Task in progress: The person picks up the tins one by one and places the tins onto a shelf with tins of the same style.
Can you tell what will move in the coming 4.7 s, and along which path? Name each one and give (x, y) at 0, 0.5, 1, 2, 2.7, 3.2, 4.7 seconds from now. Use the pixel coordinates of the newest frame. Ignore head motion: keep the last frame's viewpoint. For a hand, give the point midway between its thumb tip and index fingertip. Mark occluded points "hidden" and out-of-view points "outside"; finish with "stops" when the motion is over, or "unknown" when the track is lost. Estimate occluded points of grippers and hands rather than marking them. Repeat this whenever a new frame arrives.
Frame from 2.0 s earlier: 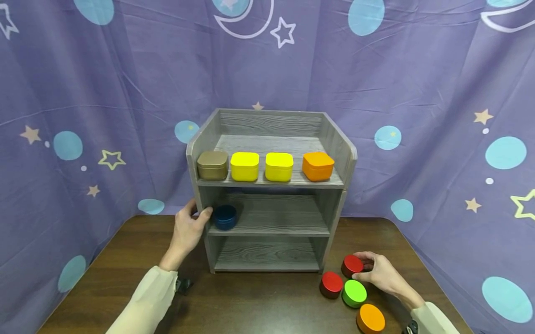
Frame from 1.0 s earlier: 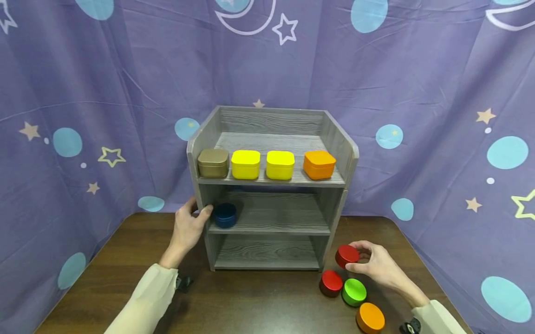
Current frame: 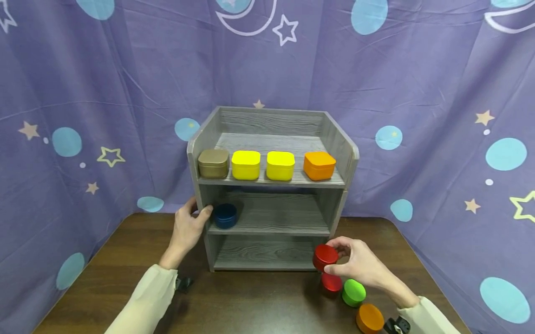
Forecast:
round red tin: (325, 258) (311, 251) (292, 235) (265, 220) (255, 218) (251, 218) (248, 217)
right hand: (319, 258) (305, 252) (287, 236) (260, 219) (249, 218) (245, 217) (269, 223)

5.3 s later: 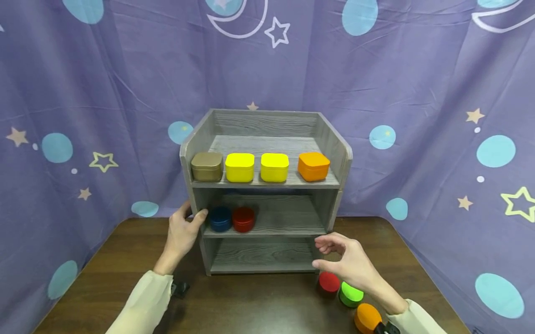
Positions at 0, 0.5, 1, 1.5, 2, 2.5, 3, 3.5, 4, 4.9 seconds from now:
round orange tin: (368, 318) (368, 318) (368, 318) (367, 319) (365, 323) (363, 322) (351, 308) (327, 280) (306, 250) (282, 227)
right hand: (307, 252) (342, 287) (359, 305) (357, 311) (356, 319) (356, 321) (340, 310) (317, 282) (295, 253) (275, 229)

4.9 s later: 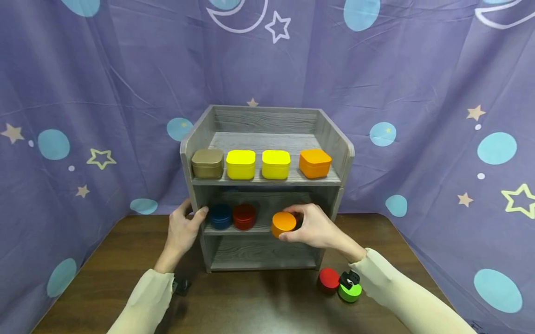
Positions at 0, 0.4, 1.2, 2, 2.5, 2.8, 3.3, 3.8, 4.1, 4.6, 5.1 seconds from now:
round orange tin: (283, 225) (278, 222) (269, 218) stops
right hand: (275, 226) (270, 223) (262, 218) (260, 215) (260, 215) (261, 216) (282, 226) (299, 243) (318, 254) (344, 267) (348, 277)

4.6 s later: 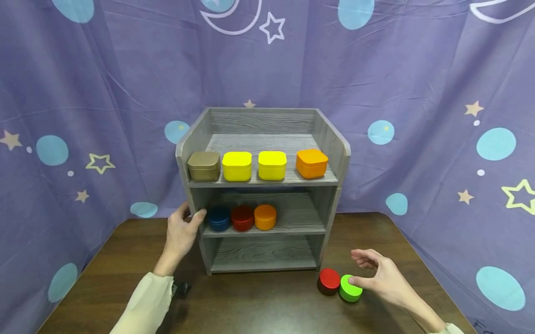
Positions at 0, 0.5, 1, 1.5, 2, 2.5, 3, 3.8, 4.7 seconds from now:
round green tin: (350, 289) (350, 289) (350, 289) (350, 289) (350, 289) (351, 286) (349, 274) (323, 253) (294, 225)
right hand: (343, 267) (348, 276) (350, 273) (339, 268) (342, 284) (340, 285) (338, 274) (314, 254) (286, 225)

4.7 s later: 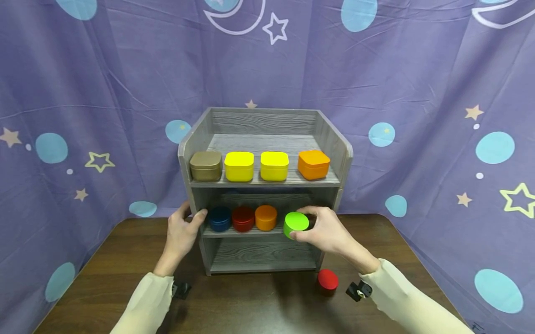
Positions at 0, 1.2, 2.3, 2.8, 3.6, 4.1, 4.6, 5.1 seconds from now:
right hand: (287, 225) (281, 220) (291, 233) (306, 248) (326, 276) (324, 283) (323, 283) (319, 282)

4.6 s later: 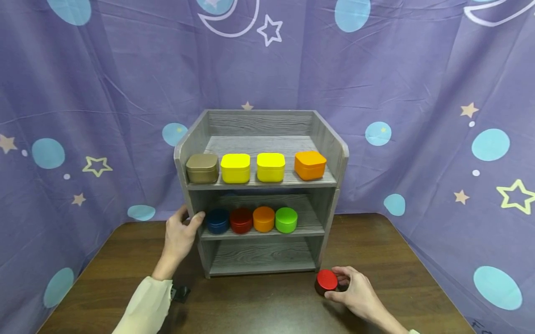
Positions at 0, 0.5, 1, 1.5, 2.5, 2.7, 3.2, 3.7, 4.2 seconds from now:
round red tin: (326, 283) (324, 283) (324, 283) (323, 280) (313, 241) (312, 237) (309, 229) (308, 224) (307, 221)
right hand: (322, 283) (318, 283) (319, 284) (318, 281) (307, 241) (307, 236) (304, 229) stops

